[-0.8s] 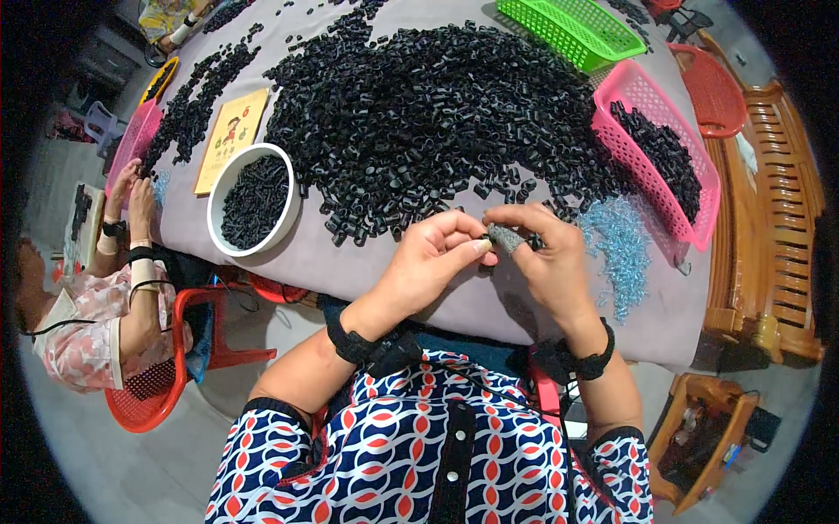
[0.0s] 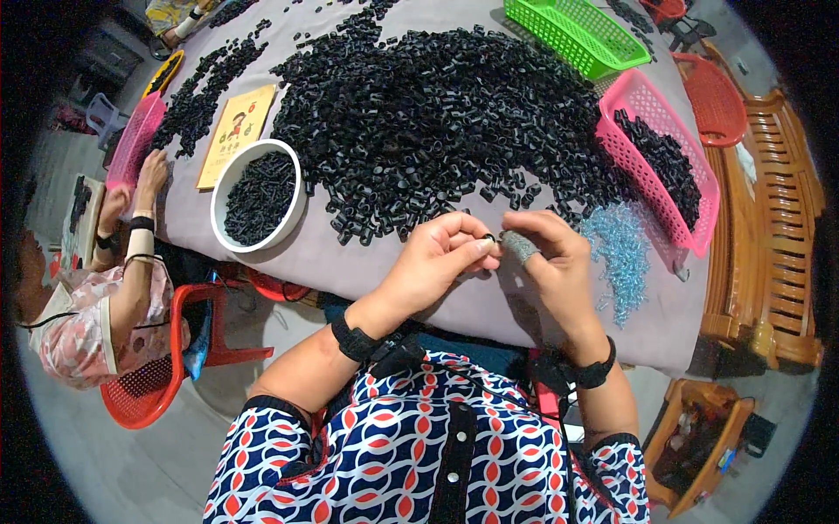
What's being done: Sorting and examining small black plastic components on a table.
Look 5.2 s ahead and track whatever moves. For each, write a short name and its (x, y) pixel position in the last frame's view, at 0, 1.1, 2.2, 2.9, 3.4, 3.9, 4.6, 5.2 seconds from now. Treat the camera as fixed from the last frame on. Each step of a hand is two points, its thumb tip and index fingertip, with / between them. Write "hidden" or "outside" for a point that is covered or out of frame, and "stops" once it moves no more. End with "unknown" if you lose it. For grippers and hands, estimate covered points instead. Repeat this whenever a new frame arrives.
small black plastic component: hidden hidden hidden (461, 258) (460, 252) (471, 254) (476, 261) (484, 267)
left hand: (485, 242)/(490, 237) (487, 241)/(494, 242) (503, 263)/(508, 281) (462, 275)/(466, 249) (457, 258)/(458, 243) (466, 265)/(464, 255) (473, 269)/(474, 261) (480, 277)/(479, 268)
right hand: (524, 250)/(508, 218) (519, 271)/(500, 232) (499, 284)/(516, 267) (636, 212)/(642, 193) (574, 279)/(566, 260) (579, 288)/(572, 262) (566, 292)/(562, 268) (564, 296)/(560, 263)

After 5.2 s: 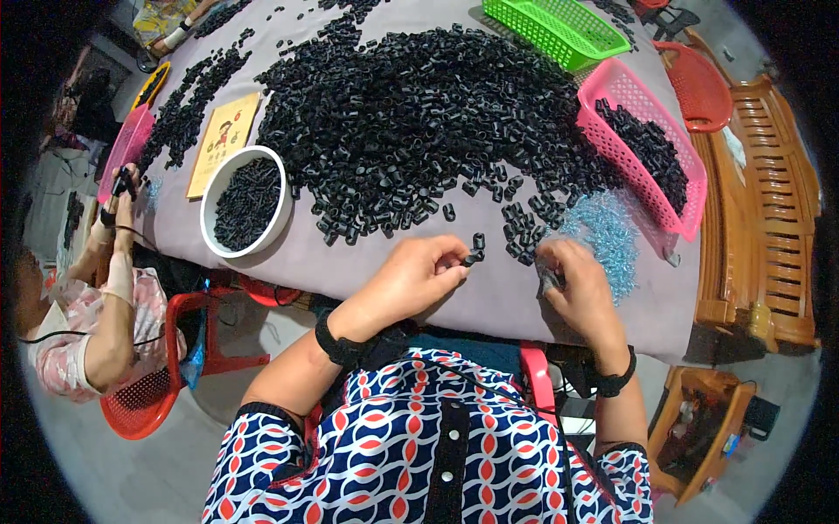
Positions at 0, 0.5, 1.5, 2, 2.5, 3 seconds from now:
small black plastic component: (468, 261) (486, 268) (487, 267) stops
left hand: (465, 271)/(464, 262) (483, 277)/(482, 268) (481, 270)/(491, 262) (479, 264)/(490, 261) (482, 268)/(492, 267) (479, 266)/(485, 263)
right hand: (551, 286)/(546, 253) (510, 290)/(501, 247) (508, 280)/(500, 224) (505, 274)/(496, 219) (506, 268)/(501, 222) (513, 280)/(495, 247)

